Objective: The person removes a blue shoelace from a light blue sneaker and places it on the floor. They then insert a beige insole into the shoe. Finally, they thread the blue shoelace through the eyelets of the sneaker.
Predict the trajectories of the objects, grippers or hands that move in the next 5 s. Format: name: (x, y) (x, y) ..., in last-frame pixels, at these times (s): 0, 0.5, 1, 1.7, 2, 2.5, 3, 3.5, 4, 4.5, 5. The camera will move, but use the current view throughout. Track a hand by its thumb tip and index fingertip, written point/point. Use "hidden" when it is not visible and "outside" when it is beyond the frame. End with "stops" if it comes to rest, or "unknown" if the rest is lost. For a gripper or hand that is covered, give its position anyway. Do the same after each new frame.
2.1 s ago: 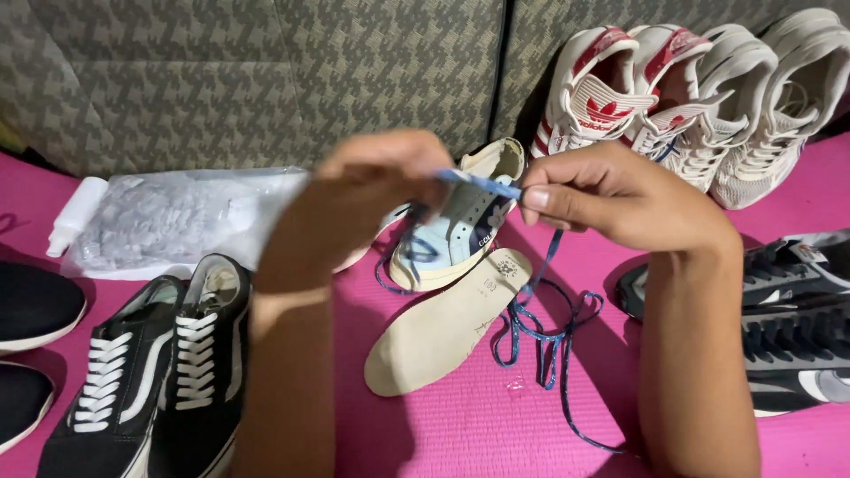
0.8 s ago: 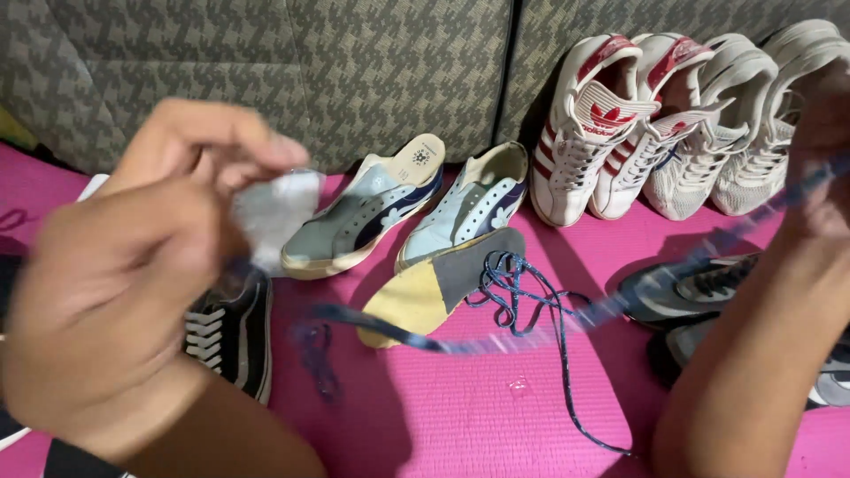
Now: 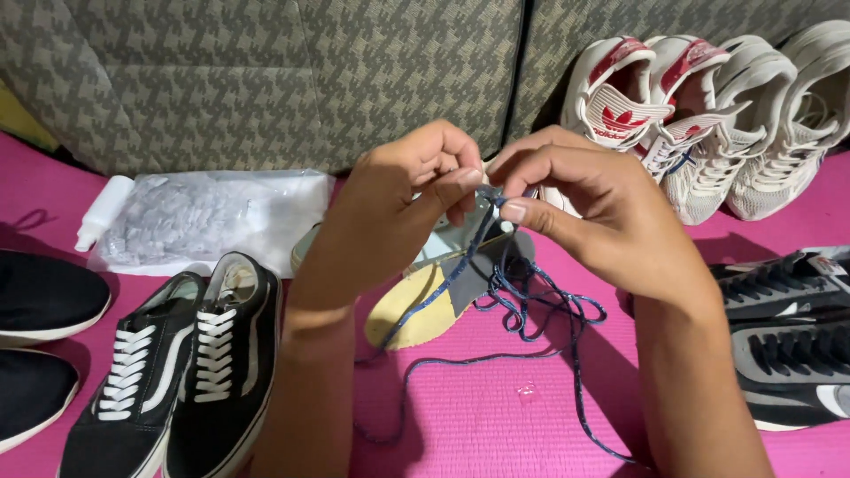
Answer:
blue patterned shoelace: (402, 372) (399, 372) (402, 367) (289, 200) (340, 206) (453, 258) (541, 291) (572, 240) (586, 235) (592, 208) (488, 116)
left hand: (473, 186)/(478, 184) (467, 170)/(485, 146) (507, 159)/(488, 186) unknown
right hand: (504, 217)/(506, 211) (500, 198)/(511, 192) (502, 182)/(531, 162) (663, 192)/(627, 185) (736, 165)/(705, 164) (756, 138)/(753, 133) (618, 230)/(606, 206) (613, 229)/(611, 189) (601, 200)/(603, 160) (616, 191)/(621, 173) (633, 153)/(634, 125)

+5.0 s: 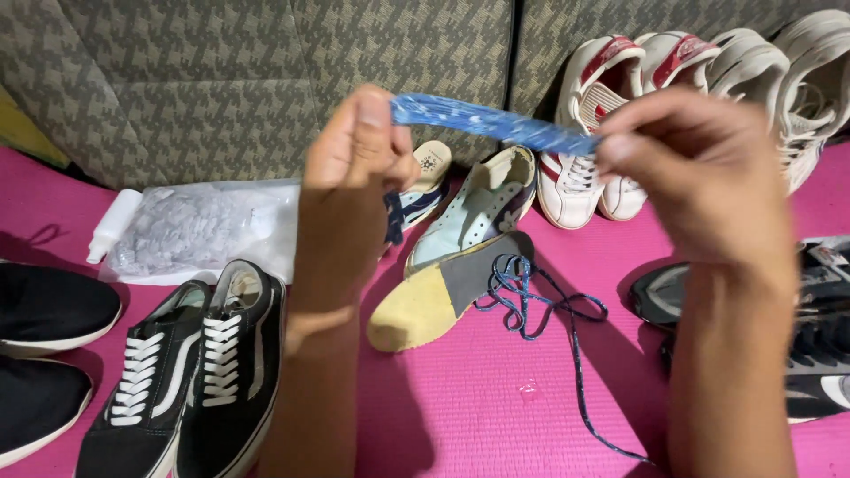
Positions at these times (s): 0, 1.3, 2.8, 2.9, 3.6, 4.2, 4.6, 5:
blue patterned shoelace: (465, 118) (431, 164) (414, 178) (409, 175) (425, 175) stops
left hand: (378, 110)/(413, 141) (336, 105)/(373, 120) (376, 184)/(391, 181) (375, 185)/(390, 179) (378, 177)/(391, 178) (378, 177)/(392, 178) (382, 179)/(394, 179) (415, 191)/(417, 192)
right hand: (611, 147)/(610, 121) (475, 183)/(458, 182) (413, 172)/(419, 170) (399, 171)/(412, 171) (433, 147)/(443, 151) (429, 174)/(439, 160) (427, 174)/(434, 165) (544, 262)/(543, 251)

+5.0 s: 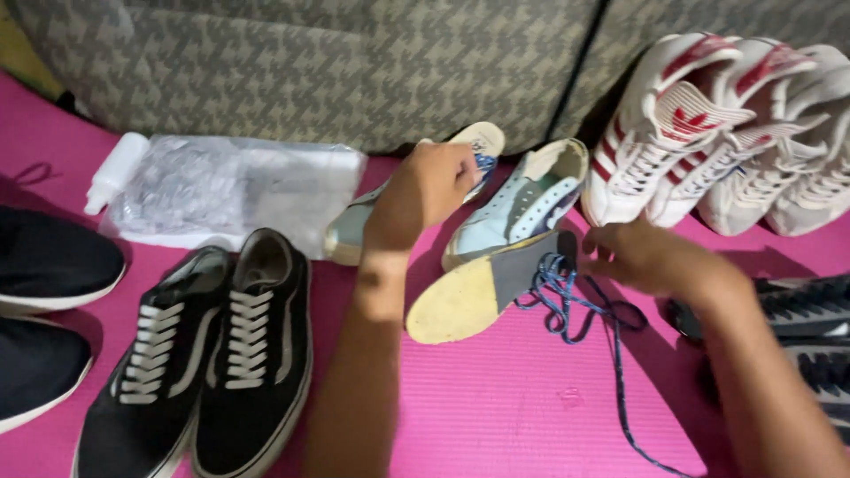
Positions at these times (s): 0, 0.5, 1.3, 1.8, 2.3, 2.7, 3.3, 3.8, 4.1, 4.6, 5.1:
blue patterned shoelace: (579, 300) (565, 303) (641, 410) stops
beige insole with yellow and gray underside: (490, 285) (490, 289) (539, 234) (559, 340) (569, 365) (579, 358) (560, 372) (570, 391) stops
light blue sneaker: (518, 207) (518, 207) (518, 207) (529, 210) (519, 214) (505, 235) (456, 375) (420, 342) (438, 373) (440, 378) (449, 363)
left hand: (467, 179)/(468, 181) (517, 254)/(493, 254) (567, 237)/(545, 239) (558, 222)/(524, 183) (534, 261)/(504, 180) (523, 290)/(485, 211) (490, 371)/(516, 336) (448, 290)/(451, 286) (474, 320)/(467, 324) (445, 391)/(444, 375) (460, 460)/(480, 419)
right hand: (590, 269)/(587, 257) (554, 298)/(574, 268) (651, 224)/(646, 187) (619, 241)/(598, 233) (599, 270)/(575, 253) (610, 248)/(585, 237) (578, 285)/(567, 268) (549, 302)/(529, 261) (532, 334)/(524, 324) (532, 349)/(532, 342) (580, 356)/(563, 323)

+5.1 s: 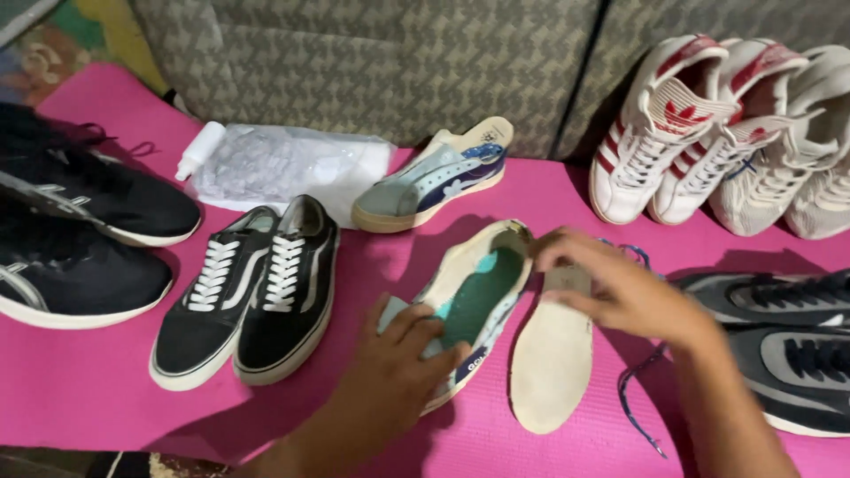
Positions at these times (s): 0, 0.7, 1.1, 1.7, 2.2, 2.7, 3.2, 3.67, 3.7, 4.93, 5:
beige insole with yellow and gray underside: (554, 345) (562, 352) (645, 252) (557, 239) (547, 247) (506, 285) (502, 277) (498, 273) (498, 273) (482, 301) (484, 300)
light blue sneaker: (452, 316) (452, 318) (445, 326) (434, 343) (442, 337) (443, 339) (444, 328) (442, 328) (441, 327) (458, 324) (456, 324)
left hand: (448, 382)/(466, 347) (431, 380)/(470, 352) (450, 376)/(475, 362) (454, 391)/(474, 372) (451, 383)/(473, 367) (456, 389)/(482, 369) (457, 381)/(484, 366) (453, 377)/(477, 366) (454, 378)/(478, 366) (490, 359)/(463, 337) (489, 359)/(461, 337)
right hand: (557, 303)/(543, 272) (616, 359)/(549, 307) (671, 301)/(599, 219) (581, 276)/(521, 260) (579, 306)/(516, 270) (538, 309)/(485, 306) (507, 296)/(465, 293) (515, 291)/(459, 282) (509, 293)/(457, 283) (527, 247)/(506, 225) (541, 234)/(526, 205)

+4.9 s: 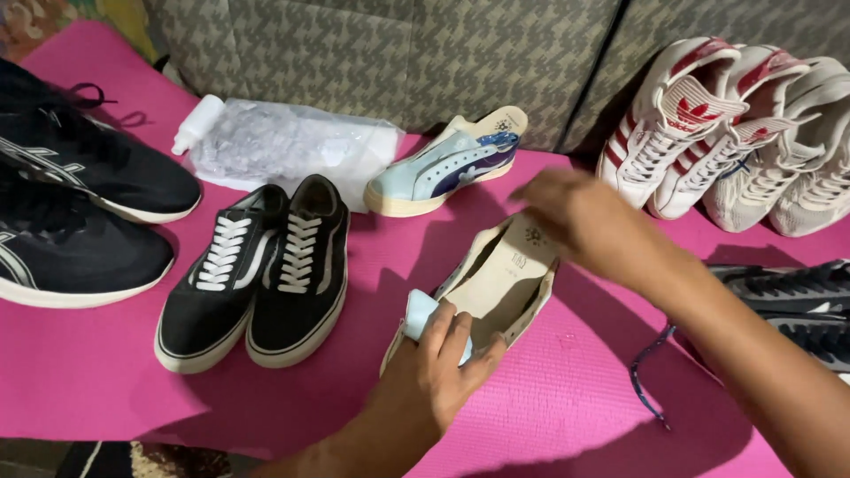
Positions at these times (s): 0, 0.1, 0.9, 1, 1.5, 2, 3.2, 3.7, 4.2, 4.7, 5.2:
blue patterned shoelace: (643, 356) (643, 356) (643, 356) (643, 356) (643, 356) (643, 356) (643, 356) (643, 356) (650, 265) (655, 217) (655, 206)
beige insole with yellow and gray underside: (499, 283) (499, 283) (485, 294) (479, 295) (467, 291) (491, 277) hidden hidden hidden hidden hidden
light blue sneaker: (467, 308) (466, 308) (461, 313) (460, 311) (455, 306) (467, 291) (502, 279) (504, 277) (509, 269) (506, 262) (506, 262)
left hand: (499, 342)/(472, 321) (497, 341)/(471, 321) (462, 346)/(495, 339) (462, 349)/(493, 339) (470, 346)/(480, 323) (490, 337)/(501, 299) (521, 184)/(520, 196) (516, 179)/(506, 208) (521, 198)/(519, 194) (546, 251)/(575, 231) (556, 246)/(580, 190)
right hand: (538, 232)/(518, 211) (551, 220)/(536, 192) (515, 245)/(513, 239) (507, 262)/(506, 255) (478, 299)/(494, 292) (533, 235)/(532, 225) (516, 212)/(510, 200) (534, 197)/(529, 191) (669, 400)/(665, 383) (611, 301)/(565, 284) (558, 243)/(552, 236)

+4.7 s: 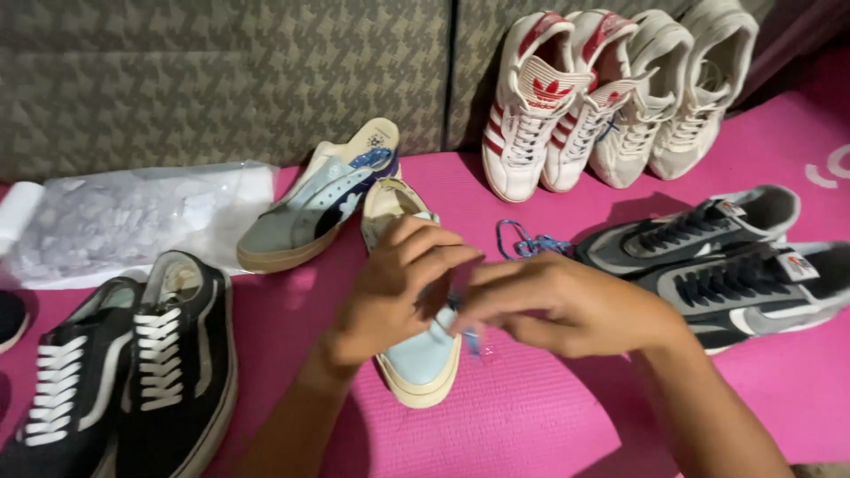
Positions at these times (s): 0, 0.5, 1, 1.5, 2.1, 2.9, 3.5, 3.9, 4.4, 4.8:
blue patterned shoelace: (531, 248) (544, 244) (461, 257) (477, 285) (484, 295) (506, 256) (519, 255) (534, 265) (485, 321) (485, 313)
left hand: (451, 282)/(472, 257) (455, 279)/(461, 219) (420, 241)/(413, 200) (447, 260)/(448, 257) (436, 255)/(450, 236) (373, 260)/(397, 257) (362, 279)/(374, 259) (384, 316)/(381, 274) (381, 301)/(385, 279) (378, 222)/(376, 204)
right hand: (517, 335)/(464, 332) (460, 271)/(452, 265) (495, 261)/(496, 278) (481, 273)/(465, 270) (462, 279)/(454, 283) (367, 305)/(373, 311) (419, 302)/(384, 303) (409, 322)/(405, 311) (430, 268)/(420, 254) (442, 253)/(433, 248)

